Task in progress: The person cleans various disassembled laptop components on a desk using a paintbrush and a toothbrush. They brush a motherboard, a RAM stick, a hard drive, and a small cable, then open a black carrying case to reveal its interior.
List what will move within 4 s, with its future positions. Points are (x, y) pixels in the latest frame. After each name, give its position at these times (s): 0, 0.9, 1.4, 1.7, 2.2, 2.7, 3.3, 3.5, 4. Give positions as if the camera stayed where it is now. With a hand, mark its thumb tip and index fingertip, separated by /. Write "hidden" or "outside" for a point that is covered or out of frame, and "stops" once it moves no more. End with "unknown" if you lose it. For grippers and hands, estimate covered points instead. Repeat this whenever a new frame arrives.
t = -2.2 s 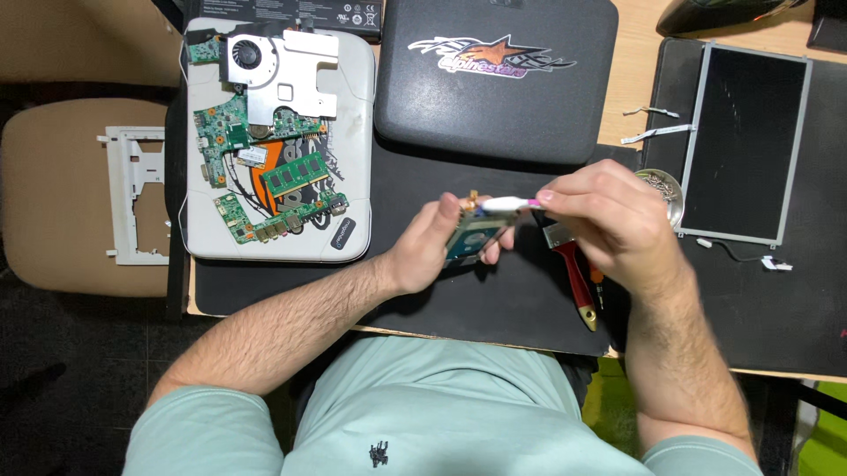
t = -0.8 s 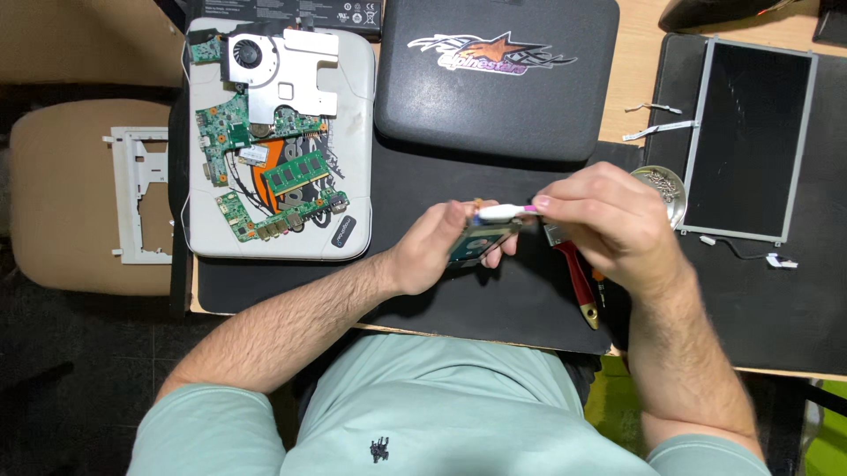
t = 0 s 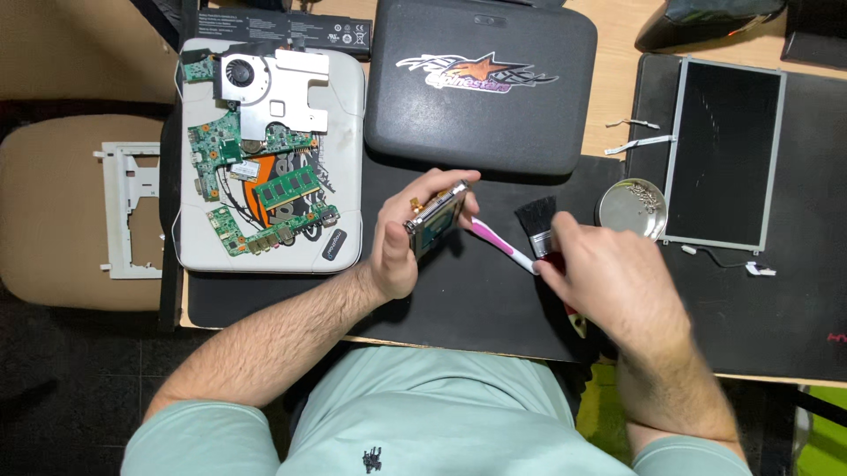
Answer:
laptop hard drive: (437, 219) (456, 215) (462, 229) (465, 229) (463, 226) (464, 225) (465, 222) (468, 223) (470, 228)
red-handled paintbrush: (552, 259) (590, 216) (629, 238) (629, 238) (639, 219) (626, 201) (626, 224) (630, 194) (620, 189)
left hand: (380, 229)/(474, 177) (438, 245)/(485, 181) (469, 260)/(489, 188) (467, 261)/(495, 192) (467, 254)/(494, 191) (464, 249)/(492, 191) (467, 244)/(494, 189) (469, 244)/(495, 192) (473, 250)/(496, 195)
right hand: (550, 266)/(567, 251) (617, 242)/(596, 219) (714, 238)/(711, 230) (687, 238)/(709, 225) (694, 232)/(710, 219) (684, 219)/(700, 206) (690, 224)/(700, 212) (686, 207)/(703, 198) (677, 202)/(692, 195)

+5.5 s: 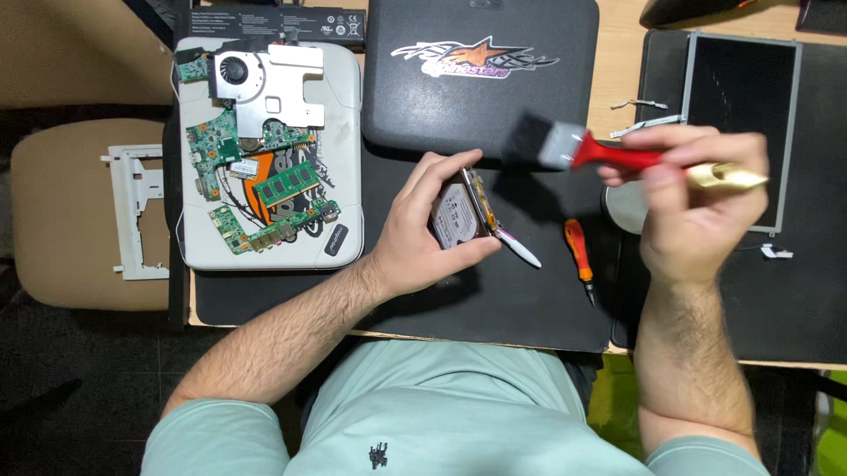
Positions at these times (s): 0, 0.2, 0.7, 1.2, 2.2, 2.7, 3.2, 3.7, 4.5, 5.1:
laptop hard drive: (461, 212) (452, 209) (465, 215) (476, 234) (497, 217) (473, 247) (299, 316) (262, 302) (239, 301) (239, 301)
red-handled paintbrush: (615, 155) (542, 149) (501, 152) (493, 184) stops
small black cable with white connectors: (754, 249) (754, 249) (754, 249) (754, 249) (754, 249) (754, 249) (754, 249) (754, 249) (754, 249) (732, 245)
left hand: (496, 242)/(479, 160) (491, 238)/(462, 178) (462, 192)/(460, 170) (476, 212)/(477, 193) (469, 218)/(459, 205) (481, 285)/(457, 198) (304, 343)/(307, 290) (258, 329)/(258, 301) (501, 357)/(486, 349) (564, 312)/(524, 306)
right hand: (656, 163)/(675, 158) (561, 179)/(566, 182) (517, 184)/(512, 175) (509, 204)/(510, 202) (483, 235)/(518, 199) (495, 262)/(529, 209) (461, 307)/(452, 273) (452, 304)/(456, 296) (568, 294)/(564, 290) (726, 250)/(734, 248)

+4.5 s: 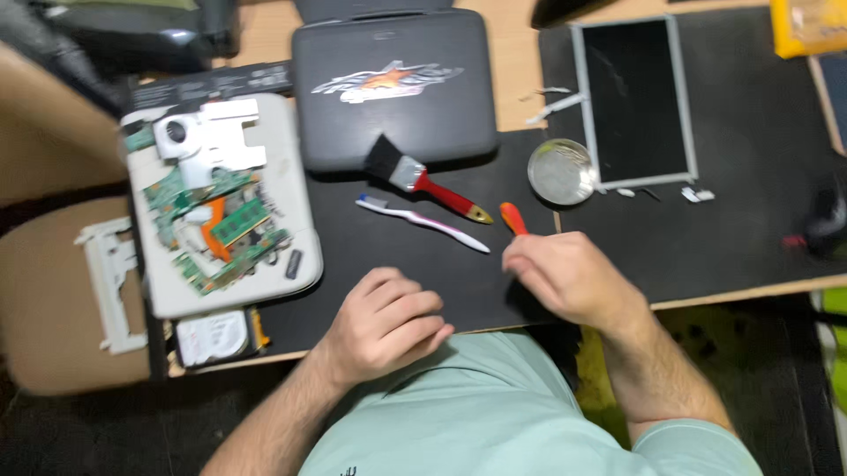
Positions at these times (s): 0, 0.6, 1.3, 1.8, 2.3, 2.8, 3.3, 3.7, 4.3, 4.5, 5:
small black cable with white connectors: (658, 198) (645, 191) (446, 269) (403, 264) (397, 257) (380, 255) (386, 250) (388, 250) (391, 244) (389, 241) (388, 235)
left hand: (446, 327)/(436, 326) (507, 281)/(471, 284) (439, 246)/(436, 227) (395, 230)/(398, 209) (380, 226)/(385, 214) (351, 231)/(351, 216) (353, 228)/(353, 215) (364, 229)/(361, 220) (367, 221)/(363, 213) (360, 218)/(356, 210) (362, 214)/(358, 208)
right hand: (509, 264)/(507, 262) (650, 199)/(656, 194) (446, 255)/(441, 260) (439, 203)/(436, 201) (424, 233)/(422, 221) (419, 239)/(405, 221) (408, 247)/(398, 234) (403, 247)/(395, 238) (401, 241)/(393, 237) stops

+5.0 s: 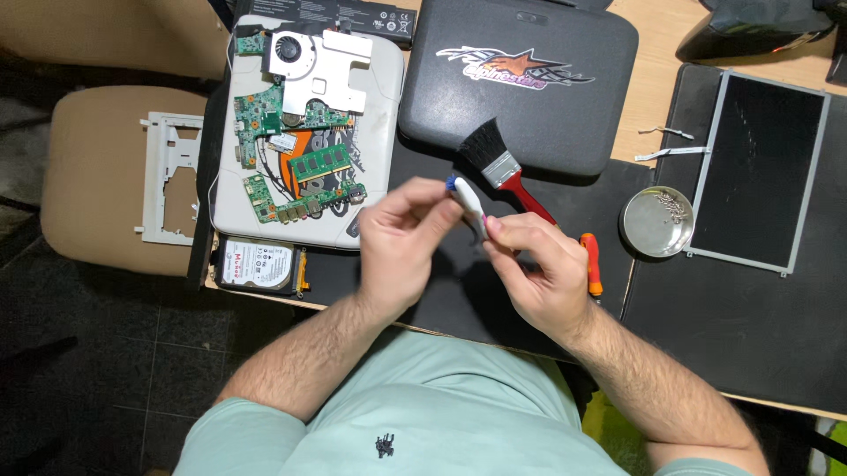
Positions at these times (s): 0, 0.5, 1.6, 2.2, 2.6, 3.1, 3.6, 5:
white and pink toothbrush: (483, 227) (484, 226) (481, 228) (478, 224) (481, 222) (499, 210) (489, 222) (499, 238)
small black cable with white connectors: (474, 229) (461, 219) (464, 237) (457, 224) (465, 232) (464, 232) (414, 251) (464, 266)
left hand: (456, 199)/(455, 191) (446, 191)/(447, 180) (448, 195)/(451, 186) (441, 187)/(442, 176) (449, 193)/(448, 183) (457, 201)/(456, 187) (412, 251)/(419, 241) (453, 230)/(460, 213)
right hand: (484, 236)/(482, 231) (487, 236)/(485, 226) (485, 237)/(481, 228) (483, 237)/(480, 231) (482, 234)/(481, 230) (502, 224)/(500, 212) (494, 228)/(494, 208) (468, 263)/(474, 239)

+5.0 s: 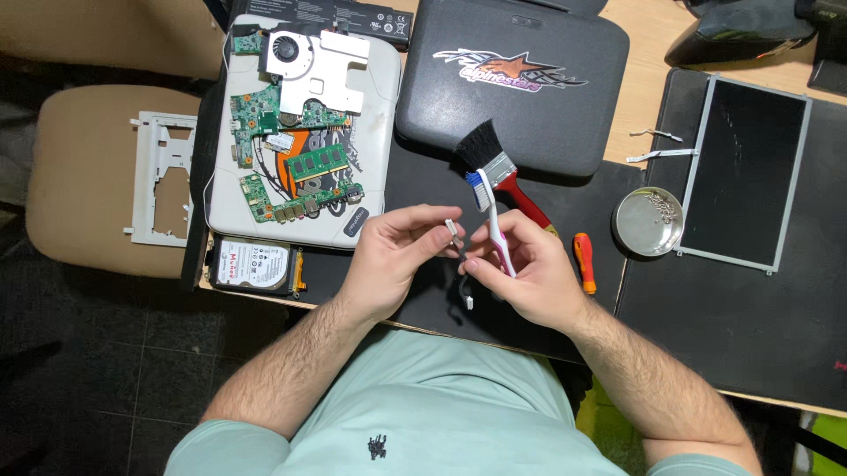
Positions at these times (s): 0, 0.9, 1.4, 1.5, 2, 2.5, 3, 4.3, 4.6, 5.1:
white and pink toothbrush: (498, 238) (469, 232) (467, 226) (463, 224) (474, 223) (482, 224) (484, 224) (485, 218) (472, 237) (446, 261)
small black cable with white connectors: (463, 266) (449, 238) (454, 240) (446, 231) (453, 231) (460, 236) (465, 243) (462, 255) (353, 268) (252, 246)
left hand: (452, 230)/(459, 213) (434, 198)/(434, 184) (435, 195)/(434, 183) (429, 188)/(427, 174) (442, 189)/(441, 176) (450, 195)/(450, 185) (455, 197)/(456, 188) (459, 223)/(457, 210) (320, 236)/(309, 213) (204, 247)/(202, 245)
right hand: (467, 263)/(473, 238) (481, 242)/(478, 219) (475, 237)/(470, 232) (470, 237)/(466, 234) (479, 234)/(474, 232) (480, 236)/(476, 233) (484, 235)/(477, 232) (499, 226)/(496, 208) (493, 244)/(496, 225) (454, 270)/(453, 243)

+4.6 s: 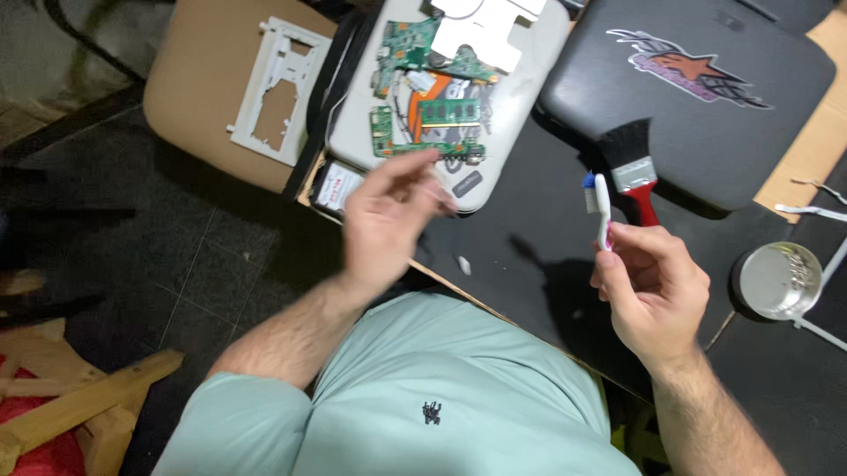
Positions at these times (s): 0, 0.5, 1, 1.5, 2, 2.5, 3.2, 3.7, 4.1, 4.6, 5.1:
white and pink toothbrush: (605, 238) (571, 254) (680, 301) (794, 374) outside outside (791, 375) outside stops
red-handled paintbrush: (641, 197) (641, 197) (641, 197) (648, 200) (642, 246) (710, 332) outside stops
small black cable with white connectors: (454, 231) (355, 179) (364, 180) stops
orange screwdriver: (692, 303) (692, 303) (692, 303) (692, 303) (692, 303) (692, 303) (685, 303) (682, 305) (669, 279) (722, 276) (742, 251)
left hand: (440, 190)/(438, 164) (317, 167)/(317, 164) (381, 193)/(372, 203) (642, 230)/(673, 228) (659, 253)/(656, 255) (769, 390)/(767, 385) (714, 325)/(697, 335) (673, 309)/(704, 310) (680, 298)/(692, 259) (626, 180)/(653, 98) (628, 184)/(657, 105)
right hand: (606, 252)/(618, 234) (553, 265)/(563, 238) (643, 306)/(646, 287) (773, 375)/(775, 363) (700, 343)/(707, 336) (719, 377)/(733, 383) (761, 369)/(792, 367) (776, 373)/(783, 364) (729, 260)/(690, 265) (701, 248)/(729, 270) (729, 221)/(757, 240)

